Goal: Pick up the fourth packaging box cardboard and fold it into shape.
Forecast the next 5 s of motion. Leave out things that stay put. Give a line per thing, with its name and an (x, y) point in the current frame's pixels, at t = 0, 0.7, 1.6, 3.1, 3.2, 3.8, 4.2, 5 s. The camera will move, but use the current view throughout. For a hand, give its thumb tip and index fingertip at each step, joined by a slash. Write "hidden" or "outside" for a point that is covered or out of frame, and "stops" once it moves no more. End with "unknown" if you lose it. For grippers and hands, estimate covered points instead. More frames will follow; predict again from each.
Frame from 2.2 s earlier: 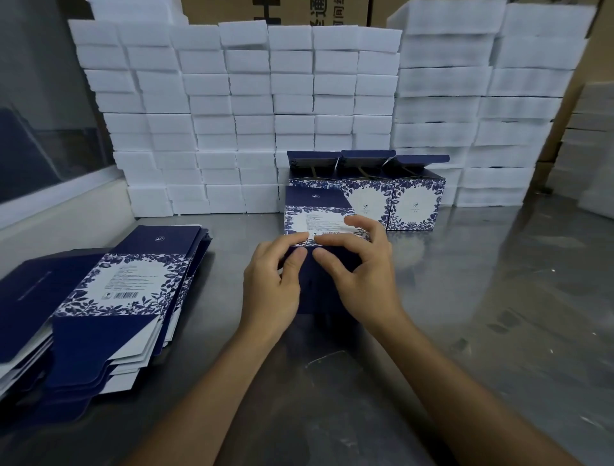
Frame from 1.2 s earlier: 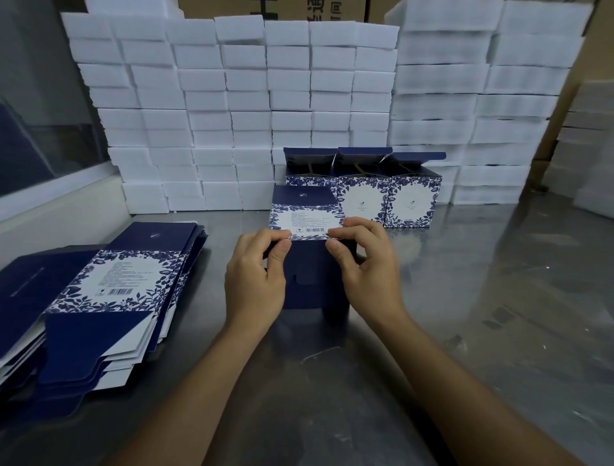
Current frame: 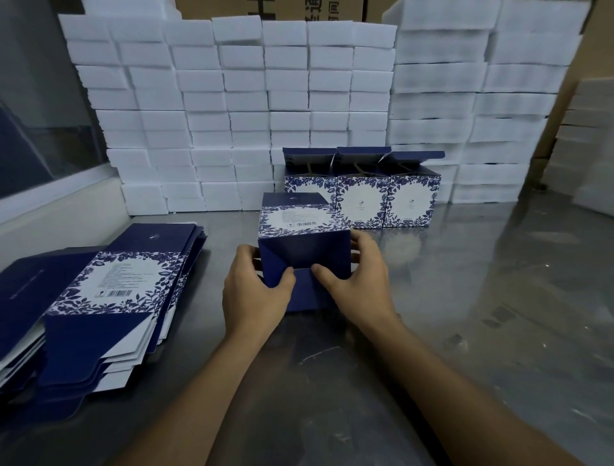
navy floral packaging box: (304, 250) (308, 249) (306, 240) (297, 232) (299, 231) (299, 231) (308, 235) (313, 234)
left hand: (291, 266)/(267, 256) (289, 272)/(272, 262) (277, 279)/(264, 248) (321, 282)/(253, 217) (321, 283)/(262, 216) (320, 277)/(243, 211) (315, 289)/(258, 211) (334, 288)/(269, 216)
right hand: (314, 262)/(338, 230) (337, 233)/(339, 239) (343, 265)/(352, 236) (336, 229)/(327, 278) (337, 227)/(342, 276) (322, 250)/(346, 282) (341, 252)/(353, 289) (361, 232)/(346, 251)

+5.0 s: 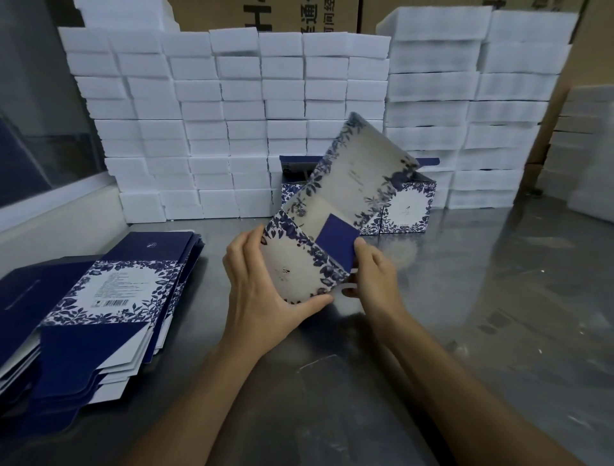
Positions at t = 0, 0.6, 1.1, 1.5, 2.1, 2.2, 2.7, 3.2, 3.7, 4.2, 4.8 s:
navy floral packaging box: (309, 242) (315, 255) (309, 261) (303, 267) (301, 254) (301, 252) (292, 250) (295, 254) (303, 263) (298, 267) (294, 263)
left hand: (330, 296)/(265, 225) (314, 279)/(281, 249) (278, 245)/(272, 216) (275, 239)/(259, 241) (262, 249)/(252, 271) (263, 248)/(257, 271) (251, 254)/(256, 260) (243, 257)/(245, 273) (243, 245)/(261, 241) (240, 252)/(261, 251) (261, 244)/(244, 230)
right hand: (357, 240)/(343, 259) (361, 225)/(337, 230) (348, 227)/(342, 228) (341, 235)/(331, 239) (333, 217)/(335, 211) (334, 217)/(336, 213) (331, 225)/(326, 217) (339, 226)/(330, 221) (361, 223)/(338, 244) (345, 236)/(352, 248) (340, 234)/(324, 236)

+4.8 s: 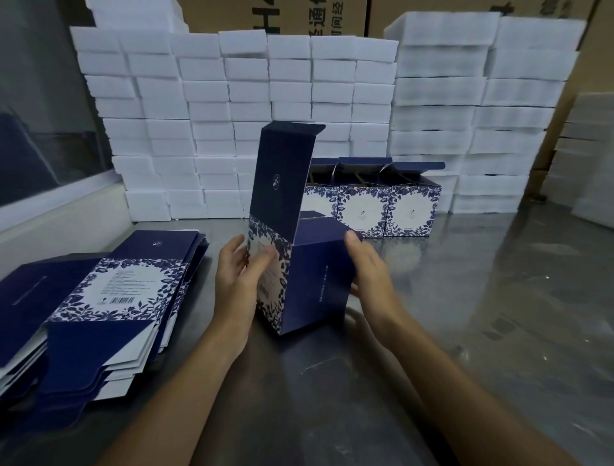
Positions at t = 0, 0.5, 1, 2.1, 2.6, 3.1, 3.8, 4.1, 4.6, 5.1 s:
navy floral packaging box: (299, 264) (301, 262) (307, 268) (307, 272) (310, 272) (313, 271) (314, 274) (308, 275) (303, 268) (293, 265)
left hand: (267, 244)/(250, 231) (264, 240)/(266, 249) (267, 237)/(270, 262) (281, 248)/(287, 245) (279, 247)/(287, 244) (278, 247)/(283, 241) (264, 245)/(275, 238) (293, 254)/(284, 231) (245, 243)/(263, 243) (312, 262)/(275, 225)
right hand: (346, 236)/(330, 238) (349, 234)/(343, 245) (336, 236)/(328, 239) (300, 247)/(296, 248) (313, 246)/(316, 249) (332, 245)/(335, 247) (350, 242)/(369, 223) (336, 263)/(347, 238) (341, 248)/(355, 237) (331, 255)/(332, 234)

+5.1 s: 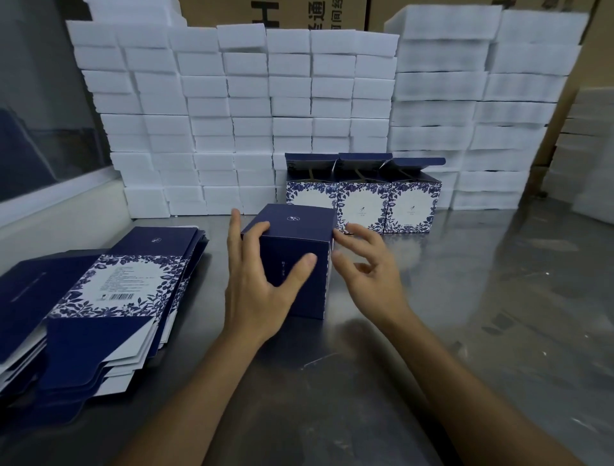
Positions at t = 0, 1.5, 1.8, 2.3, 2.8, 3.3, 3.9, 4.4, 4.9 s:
navy floral packaging box: (293, 261) (315, 265) (316, 264) (312, 264) (311, 263) (311, 262) (304, 259) (360, 250) (467, 239)
left hand: (312, 258)/(275, 221) (293, 246)/(301, 238) (295, 244)/(301, 239) (276, 241)/(284, 234) (274, 243)/(283, 235) (273, 242)/(282, 236) (265, 246)/(275, 234) (332, 275)/(338, 236) (312, 285)/(311, 283)
right hand: (331, 251)/(332, 230) (318, 242)/(318, 237) (323, 242)/(322, 240) (334, 238)/(332, 239) (339, 238)/(336, 237) (349, 237)/(344, 229) (350, 238)/(344, 228) (325, 261)/(383, 217) (423, 249)/(492, 217)

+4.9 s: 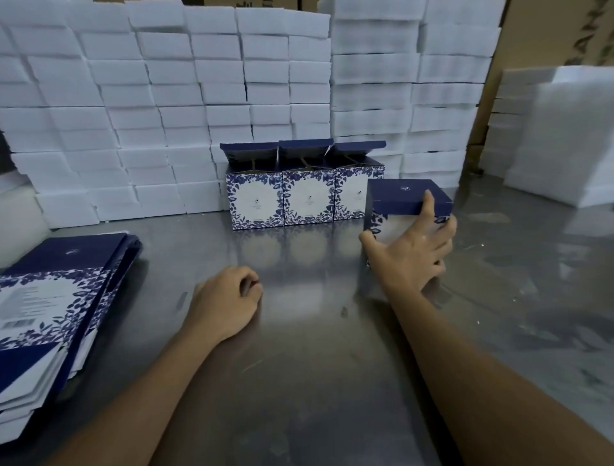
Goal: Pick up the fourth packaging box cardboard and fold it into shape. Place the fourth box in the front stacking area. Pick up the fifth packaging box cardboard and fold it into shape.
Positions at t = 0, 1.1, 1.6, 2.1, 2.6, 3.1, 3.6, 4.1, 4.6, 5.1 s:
navy floral packaging box: (405, 219) (405, 186) stops
navy floral box cardboard blank: (21, 307) (21, 307) (21, 307) (21, 307) (21, 307) (21, 307) outside outside (64, 276) (224, 260)
left hand: (257, 282)/(257, 280) (257, 249)/(254, 250) (258, 248)/(255, 251) (256, 257)/(252, 262) (238, 272)/(234, 286) (190, 268)/(179, 262) (88, 301)/(75, 294) (94, 303)/(64, 274) (177, 283)/(185, 227) (238, 274)/(231, 263)
right hand: (366, 233)/(427, 196) (385, 206)/(419, 177) (377, 224)/(379, 222) (343, 249)/(346, 248) (300, 265)/(303, 261) (305, 268)/(304, 269) (301, 274)/(299, 278) (300, 272)/(300, 279) (249, 254)/(242, 264) (307, 238)/(292, 247)

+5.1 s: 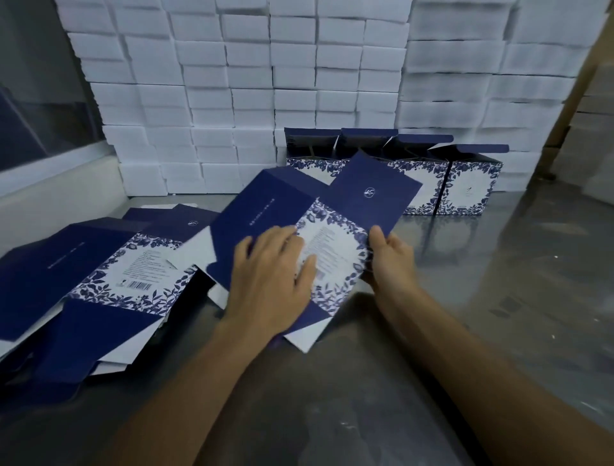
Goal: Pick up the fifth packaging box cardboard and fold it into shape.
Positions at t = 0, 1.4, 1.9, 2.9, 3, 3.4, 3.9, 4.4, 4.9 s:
navy floral box cardboard blank: (299, 240) (317, 207) (293, 189) (280, 217) (277, 215) (301, 223) (311, 214) (309, 199) (306, 197)
left hand: (307, 256)/(298, 244) (294, 214)/(331, 212) (281, 212)/(298, 212) (210, 199)/(231, 218) (206, 200)/(232, 234) (243, 209)/(253, 227) (276, 225)/(264, 264) (288, 232)/(297, 261) (293, 240)/(305, 256)
right hand: (371, 228)/(356, 235) (324, 233)/(333, 188) (308, 259)/(346, 180) (346, 262)/(323, 209) (319, 272)/(321, 207) (340, 223)/(341, 220) (349, 217)/(369, 204) (327, 229)/(332, 269) (313, 246)/(322, 280)

